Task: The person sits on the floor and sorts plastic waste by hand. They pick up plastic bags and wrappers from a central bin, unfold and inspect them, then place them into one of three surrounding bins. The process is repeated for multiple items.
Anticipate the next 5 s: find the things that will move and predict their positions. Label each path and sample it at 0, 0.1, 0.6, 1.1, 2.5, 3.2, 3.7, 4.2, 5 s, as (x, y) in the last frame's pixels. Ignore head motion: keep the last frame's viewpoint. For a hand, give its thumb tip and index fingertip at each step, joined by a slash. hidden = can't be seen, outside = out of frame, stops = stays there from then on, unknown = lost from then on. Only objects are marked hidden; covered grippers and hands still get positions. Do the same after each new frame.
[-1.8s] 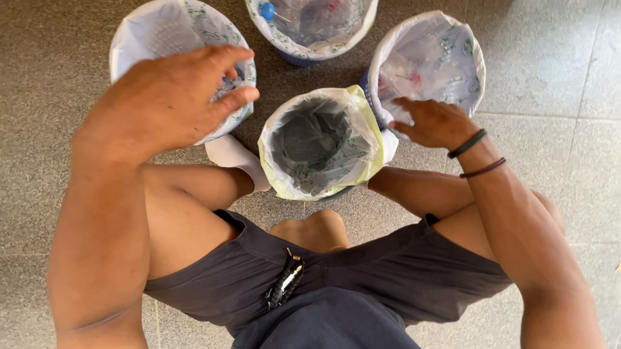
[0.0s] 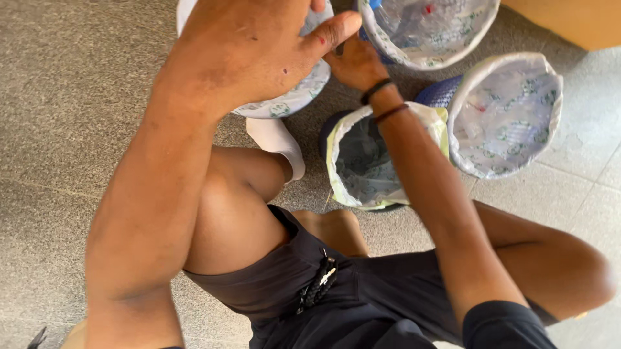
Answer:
white-lined bin with crumpled paper: (257, 48) (257, 48) (247, 40) (319, 70) stops
right hand: (327, 48)/(346, 25) (356, 60)/(371, 40) (407, 183)/(396, 194) (445, 182)/(450, 151) (442, 189)/(536, 97) (479, 166)/(511, 203) (456, 175)/(483, 204) (465, 182)/(475, 196) (565, 206)/(555, 207)

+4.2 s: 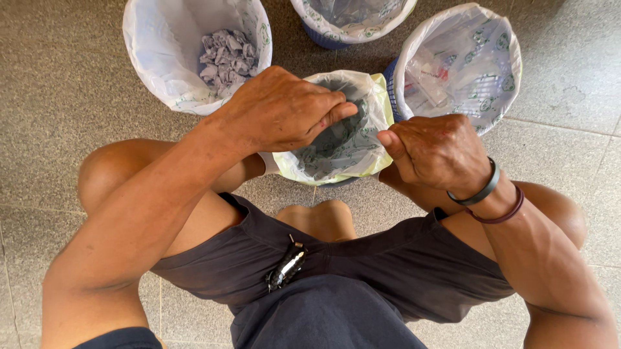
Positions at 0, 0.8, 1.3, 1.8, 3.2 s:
left hand: (353, 119)/(324, 116) (315, 132)/(312, 103) (318, 135)/(312, 108) (319, 134)/(315, 105) (48, 69)/(65, 103)
right hand: (380, 134)/(399, 148) (457, 136)/(461, 142) (459, 130)/(458, 118) unknown

